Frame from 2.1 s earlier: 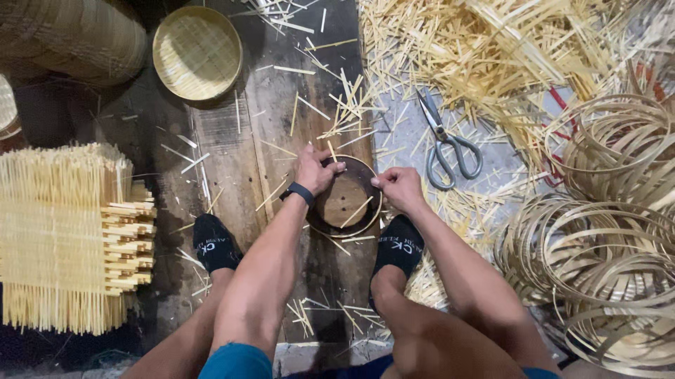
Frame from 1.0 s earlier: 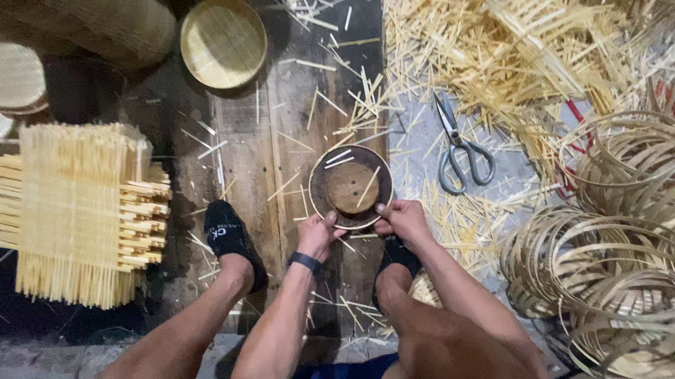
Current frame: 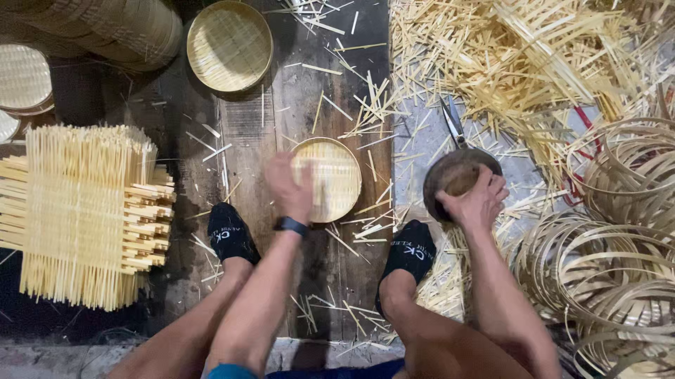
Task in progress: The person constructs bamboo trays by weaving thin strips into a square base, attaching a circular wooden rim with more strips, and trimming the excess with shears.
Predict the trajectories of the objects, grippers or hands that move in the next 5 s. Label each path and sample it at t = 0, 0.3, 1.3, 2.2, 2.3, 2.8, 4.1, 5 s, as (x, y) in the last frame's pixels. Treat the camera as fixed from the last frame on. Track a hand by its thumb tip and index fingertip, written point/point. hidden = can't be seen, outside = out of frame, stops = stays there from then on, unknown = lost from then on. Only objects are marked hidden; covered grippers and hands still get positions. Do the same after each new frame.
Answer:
round dark wooden mold: (462, 186) (466, 191) (466, 191) (368, 161) (356, 164) (351, 161) hidden hidden
round woven bamboo tray: (323, 180) (324, 186) (225, 33) (232, 31) stops
woven bamboo mat (tray base): (81, 215) (81, 215) (81, 215) (81, 215) (81, 215) (70, 199) (337, 156) (341, 155)
left hand: (315, 171)/(298, 158) (367, 209)/(352, 187) (249, 83)/(254, 70) (331, 159)/(322, 145) (315, 158)/(309, 143) (124, 180)/(128, 173) (331, 189)/(307, 168) (346, 206)/(350, 173)
right hand: (440, 194)/(479, 166) (382, 199)/(394, 193) (376, 225)/(378, 220) (406, 161)/(397, 159) (384, 171)/(382, 164) (396, 195)/(393, 194) (372, 191)/(387, 167) (431, 171)/(447, 158)

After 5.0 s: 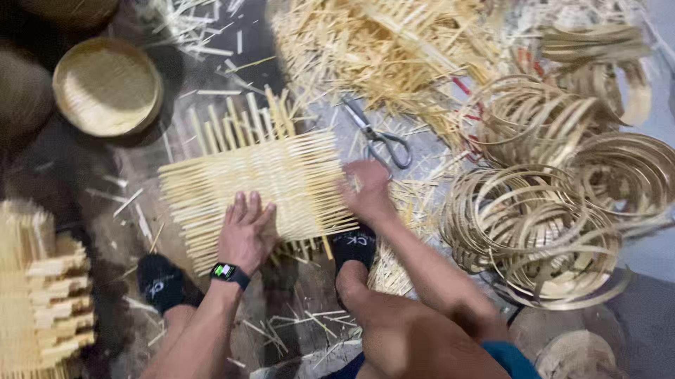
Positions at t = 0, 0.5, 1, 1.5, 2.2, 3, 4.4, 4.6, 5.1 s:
bamboo rim hoop: hidden hidden (332, 249) (339, 301) (295, 257) (269, 203) stops
left hand: (278, 238)/(272, 204) (288, 222)/(269, 186) (269, 194)/(287, 187) (241, 197)/(273, 248) (226, 201)/(225, 224) (228, 212)/(222, 204) (229, 206)/(222, 203) stops
right hand: (345, 183)/(355, 168) (504, 125)/(504, 130) (338, 254)/(325, 222) (287, 250)/(279, 244) (308, 192)/(308, 211) (308, 187)/(311, 179) (306, 180)/(308, 176) (307, 176)/(310, 172) (304, 174)/(310, 172)

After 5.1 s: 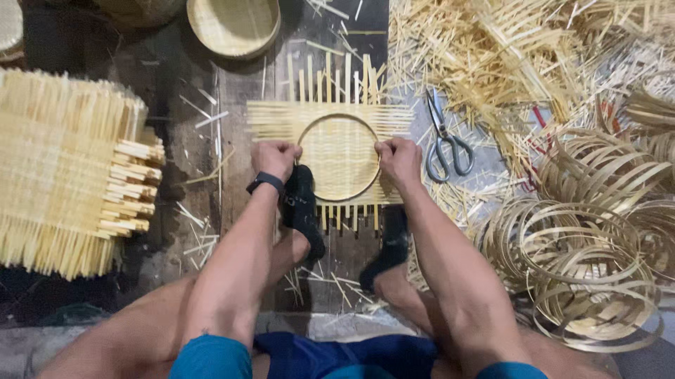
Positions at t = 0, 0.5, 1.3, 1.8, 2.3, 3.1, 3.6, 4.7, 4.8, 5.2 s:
round dark wooden mold: hidden hidden hidden hidden hidden (339, 166) (352, 155) (350, 159) (351, 158) (353, 152)
woven bamboo mat (tray base): (332, 149) (332, 149) (345, 128) (350, 142) (354, 141) (350, 158) (366, 142) (363, 150) (365, 150) (368, 142)
gray metal shears: (443, 136) (443, 136) (443, 136) (443, 136) (443, 136) (433, 145) (434, 188) (404, 149) stops
left hand: (298, 149)/(294, 148) (299, 144)/(295, 141) (344, 106)/(342, 102) (345, 110)/(340, 119) (364, 126)/(354, 101) (360, 173)/(332, 142) (375, 171)/(374, 132) (353, 185)/(367, 147) (352, 185)/(370, 148) (374, 167)/(344, 124)
right hand: (380, 144)/(384, 144) (376, 144)/(384, 137) (322, 183)/(318, 162) (362, 115)/(364, 118) (464, 97)/(461, 103) (431, 175)/(445, 161) (422, 201)/(434, 206) (407, 163)/(423, 150) stops

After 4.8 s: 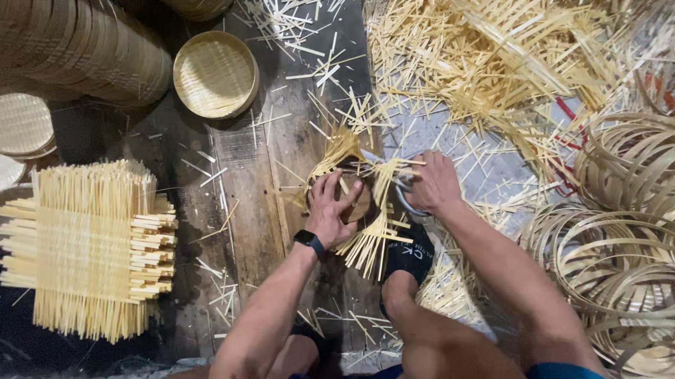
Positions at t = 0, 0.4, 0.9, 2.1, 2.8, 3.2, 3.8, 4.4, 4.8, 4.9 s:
round dark wooden mold: (346, 197) (345, 191) (347, 190) (345, 200) (341, 200) (342, 205) (345, 204) (354, 201) (355, 208) (354, 208)
woven bamboo mat (tray base): (346, 197) (345, 191) (345, 192) (345, 200) (341, 200) (342, 205) (345, 204) (354, 203) (355, 209) (354, 209)
gray metal shears: (399, 175) (400, 178) (391, 170) (397, 177) (392, 179) hidden hidden (455, 216) (445, 158) (437, 159)
left hand: (353, 223)/(362, 184) (372, 202)/(331, 165) (367, 206)/(327, 167) (351, 228)/(351, 178) (366, 217)/(359, 178) (352, 236)/(370, 199) (361, 236)/(367, 187) (344, 175)/(327, 155) (357, 167)/(352, 163) (358, 166)/(352, 164)
right hand: (409, 189)/(423, 171) (409, 185)/(426, 170) (408, 181)/(420, 173) (418, 168)/(420, 173) (418, 172)/(420, 166) (415, 178)/(417, 165) (419, 176)/(420, 166) (459, 222)/(471, 226) (450, 180)/(470, 169) (432, 190)/(454, 172)

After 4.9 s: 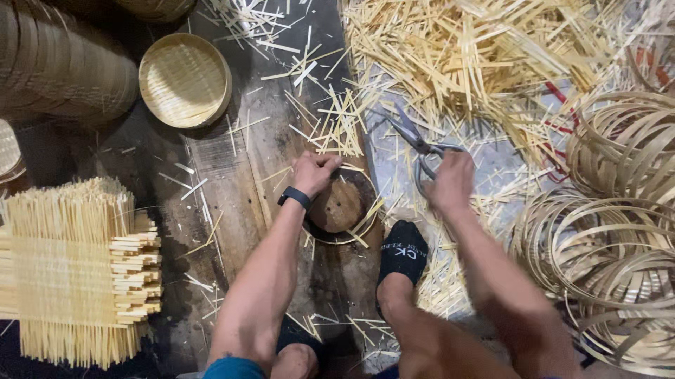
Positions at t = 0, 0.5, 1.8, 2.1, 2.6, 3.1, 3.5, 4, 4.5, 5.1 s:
round dark wooden mold: (340, 204) (345, 207) (331, 208) (342, 200) (413, 207) (341, 218) (328, 205) (329, 205) (294, 187) (294, 187)
woven bamboo mat (tray base): (340, 205) (346, 208) (324, 208) (329, 197) (305, 176) (260, 120) (174, 70) (175, 74) (173, 81) (173, 81)
bamboo rim hoop: (340, 205) (346, 208) (324, 208) (329, 197) (305, 176) (260, 120) (174, 70) (175, 74) (173, 81) (173, 81)
square woven bamboo mat: (65, 272) (65, 272) (65, 272) (65, 272) (65, 272) (65, 272) (65, 272) (65, 272) (65, 272) (18, 283)
left hand: (340, 162)/(335, 159) (347, 161)/(343, 160) (308, 214)/(307, 198) (327, 208)/(317, 184) (291, 167)/(276, 157) (268, 178)/(273, 159) (196, 119)/(203, 103) (204, 122)/(198, 103) (132, 277)/(128, 261) (52, 286)/(54, 273)
right hand: (418, 181)/(438, 160) (374, 194)/(380, 195) (354, 214)/(378, 179) (345, 208)/(367, 178) (437, 211)/(424, 203) (370, 221)/(366, 214) (381, 209)/(370, 219) (378, 207)/(370, 216) (341, 214)/(336, 227) (349, 213)/(340, 221)

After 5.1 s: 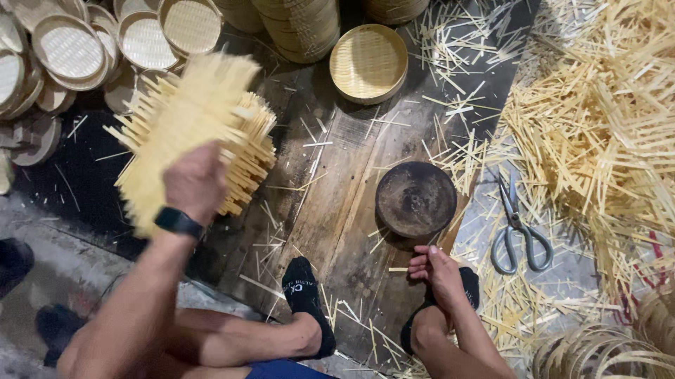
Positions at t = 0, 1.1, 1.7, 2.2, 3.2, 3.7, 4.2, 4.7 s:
square woven bamboo mat: (185, 142) (420, 195) (432, 181) (367, 178) (216, 170) stops
square woven bamboo mat: hidden (421, 199) (413, 212) (410, 202) (422, 199) (421, 198) (419, 201) (422, 190)
left hand: (218, 160)/(226, 152) (410, 259)/(422, 236) (387, 215)/(391, 214) (209, 187)/(193, 168) (406, 222)/(390, 191) (400, 220)/(385, 188) (404, 228)/(397, 190) (410, 243)/(431, 213)
right hand: (434, 247)/(417, 249) (461, 266)/(458, 256) (449, 269)/(449, 262) (442, 270)/(444, 266) (445, 234)/(465, 222) (437, 231)/(462, 218) (435, 231)/(461, 218) (483, 244)/(507, 232)

